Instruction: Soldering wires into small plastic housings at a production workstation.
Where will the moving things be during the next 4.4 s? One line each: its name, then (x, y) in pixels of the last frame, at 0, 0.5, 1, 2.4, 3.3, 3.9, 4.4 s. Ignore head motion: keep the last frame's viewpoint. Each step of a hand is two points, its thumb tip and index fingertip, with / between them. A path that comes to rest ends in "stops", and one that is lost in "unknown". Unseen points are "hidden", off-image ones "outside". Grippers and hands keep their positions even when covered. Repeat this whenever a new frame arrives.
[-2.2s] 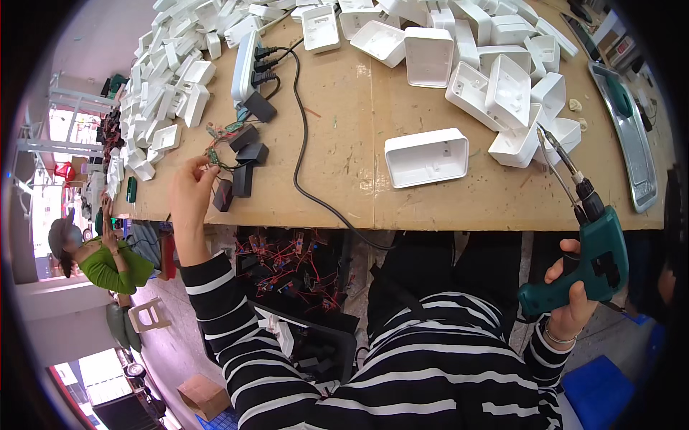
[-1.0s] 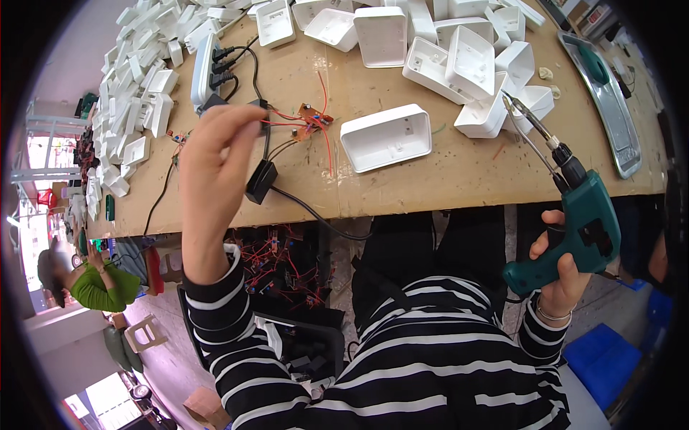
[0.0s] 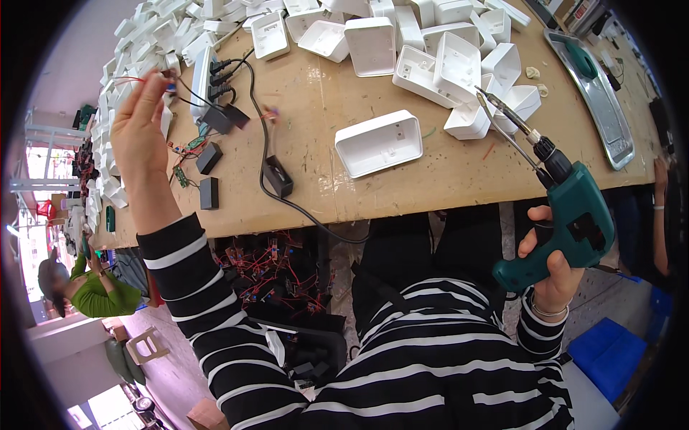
green soldering gun: (576, 213) (547, 185) (490, 166) (523, 278) (502, 258) (497, 248) (495, 244)
white plastic housing: (378, 143) (378, 143) (378, 143) (378, 143) (389, 145) stops
black battery with circuit board and red wires: (221, 117) (246, 147) (293, 200) (290, 223) stops
left hand: (150, 80)/(153, 75) (346, 174)/(365, 155) (386, 210)/(392, 200) (383, 182)/(389, 175) (375, 163)/(380, 155) (376, 163)/(380, 152) unknown
right hand: (557, 253)/(555, 193) (541, 229)/(514, 172) (498, 204)/(449, 156) (483, 323)/(508, 263) (461, 302)/(488, 246) (458, 294)/(485, 238) (457, 292)/(483, 236)

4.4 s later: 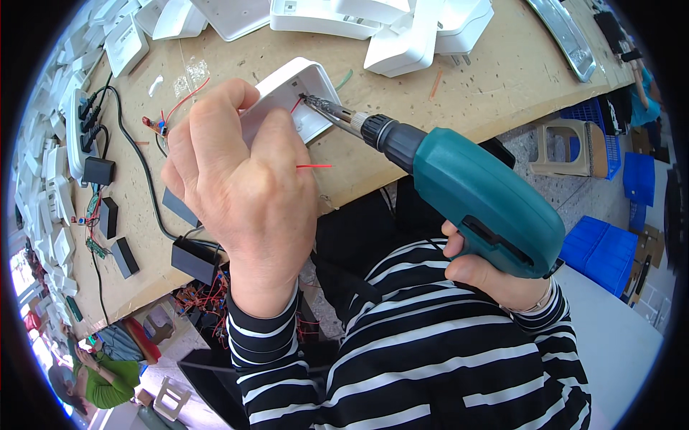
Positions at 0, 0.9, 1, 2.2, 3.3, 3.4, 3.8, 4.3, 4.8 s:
green soldering gun: (474, 191) (475, 193) (475, 194) (477, 198) (535, 222) (535, 220) (537, 220) (529, 221) (498, 215)
white plastic housing: (288, 97) (288, 96) (288, 96) hidden (273, 112) (273, 112) (273, 112) (273, 112) (283, 94)
black battery with circuit board and red wires: (194, 261) (194, 260) (194, 261) hidden (186, 263) (185, 265) (203, 269) (212, 264) (212, 263)
right hand: (438, 270)/(453, 183) (437, 271)/(453, 187) (437, 271)/(453, 187) (437, 276)/(456, 187) (499, 306)/(502, 212) (497, 309)/(501, 212) (497, 313)/(496, 218) (491, 305)/(493, 216) (451, 291)/(469, 194)

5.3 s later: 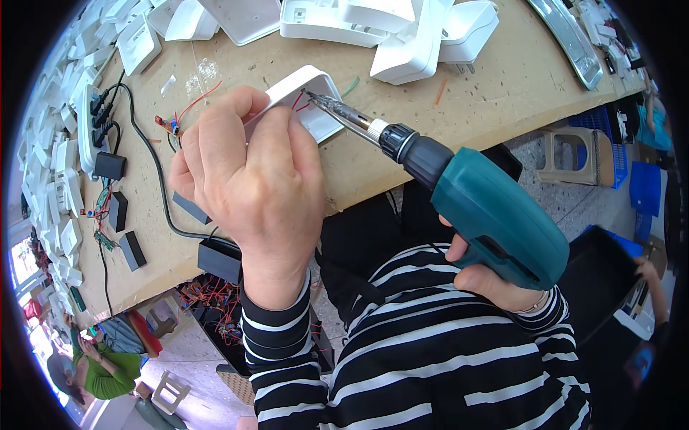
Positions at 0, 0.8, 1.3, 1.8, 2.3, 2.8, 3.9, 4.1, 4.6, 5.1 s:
green soldering gun: (487, 210) (475, 197) (473, 196) (476, 201) (471, 203) (474, 200) (472, 203) (474, 204) (468, 203) (475, 208)
right hand: (441, 281)/(462, 192) (435, 270)/(452, 185) (434, 273)/(450, 191) (433, 273)/(450, 190) (430, 276)/(449, 192) (428, 273)/(447, 188) (427, 275)/(449, 191) (428, 275)/(450, 191) (426, 274)/(448, 188) (431, 278)/(453, 193)

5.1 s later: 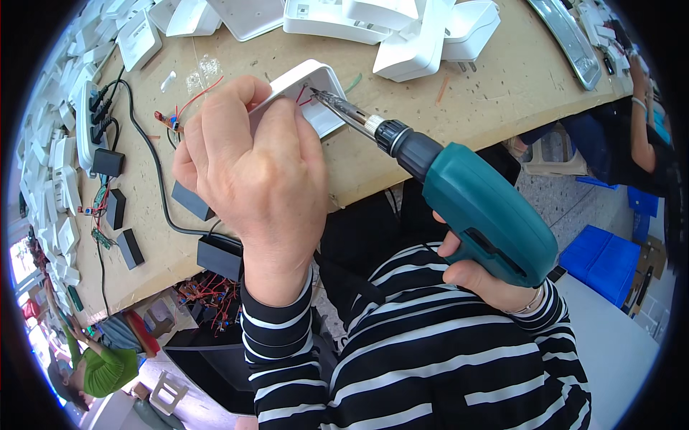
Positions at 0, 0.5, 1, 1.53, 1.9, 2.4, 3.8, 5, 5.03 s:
green soldering gun: (478, 205) (519, 224) (503, 223) (479, 202) (473, 196) (479, 205) (532, 210) (581, 183) (583, 184)
white plastic housing: (298, 92) (301, 96) (297, 95) (294, 94) (295, 93) (295, 94) (300, 98) (279, 380) (279, 380)
black battery with circuit board and red wires: (220, 256) (220, 257) (218, 258) (219, 257) (218, 258) (219, 258) (216, 254) (278, 358) (278, 358)
left hand: (286, 113)/(286, 105) (285, 118)/(288, 121) (284, 120)/(284, 117) (281, 119)/(285, 116) (282, 121)/(286, 118) (280, 123)/(286, 121) (282, 121)/(278, 100) (226, 367)/(212, 352) (217, 364)/(201, 344)
right hand: (434, 275)/(455, 190) (461, 307)/(477, 220) (451, 293)/(467, 211) (434, 271)/(453, 187) (432, 264)/(449, 181) (434, 272)/(456, 190) (491, 303)/(484, 207) (564, 247)/(554, 144) (564, 248)/(553, 144)

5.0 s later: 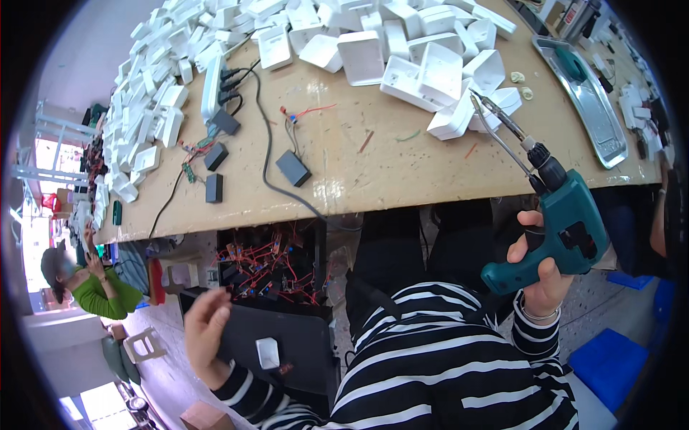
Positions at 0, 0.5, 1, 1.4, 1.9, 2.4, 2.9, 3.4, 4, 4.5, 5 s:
green soldering gun: (567, 220) (574, 214) (570, 218) (572, 213) (569, 207) (507, 164) (483, 153) (494, 154) (489, 152) (536, 244) (513, 260)
white plastic housing: (361, 58) (338, 60) (391, 161) (390, 156) (390, 156) (390, 156) (390, 156) (390, 156) (390, 156) (404, 143) (405, 141)
black battery with circuit board and red wires: (293, 169) (293, 169) (293, 169) (293, 169) (293, 169) (270, 145) (289, 189) (302, 193) (301, 197) (305, 194) (307, 194)
left hand: (227, 310)/(222, 289) (337, 43)/(334, 45) (398, 156)/(395, 128) (272, 110)/(270, 101) (325, 106)/(329, 101) (198, 94)/(208, 81) (395, 184)/(401, 168) (403, 181)/(411, 162) (406, 187)/(410, 177) (394, 161)/(399, 152) (398, 157)/(401, 148)
right hand: (547, 265)/(551, 195) (558, 250)/(556, 196) (573, 245)/(548, 203) (574, 245)/(553, 202) (573, 245)/(548, 200) (512, 197)/(470, 153) (484, 176)/(453, 138) (492, 188)/(467, 141) (482, 187)/(462, 138) (497, 321)/(493, 240) (465, 304)/(495, 244)

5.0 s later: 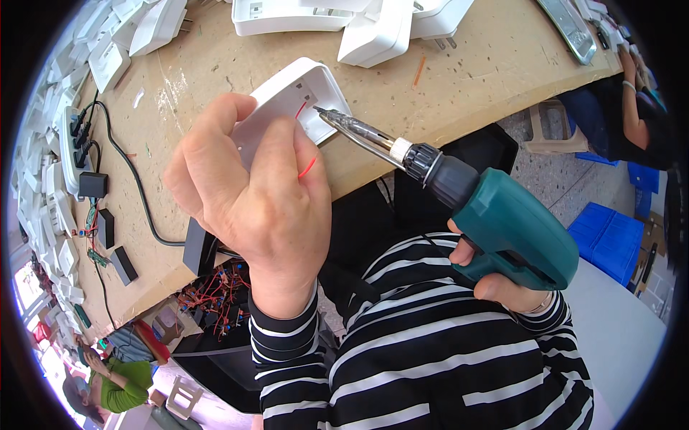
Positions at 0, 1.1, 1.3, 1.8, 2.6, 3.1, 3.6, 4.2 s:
green soldering gun: (508, 220) (503, 213) (501, 209) (495, 206) (494, 206) (494, 206) (492, 207) (509, 220)
right hand: (459, 295)/(477, 199) (452, 295)/(474, 198) (448, 294)/(465, 209) (443, 292)/(467, 194) (443, 293)/(464, 197) (446, 297)/(467, 197) (445, 296)/(464, 198) (454, 303)/(476, 211)

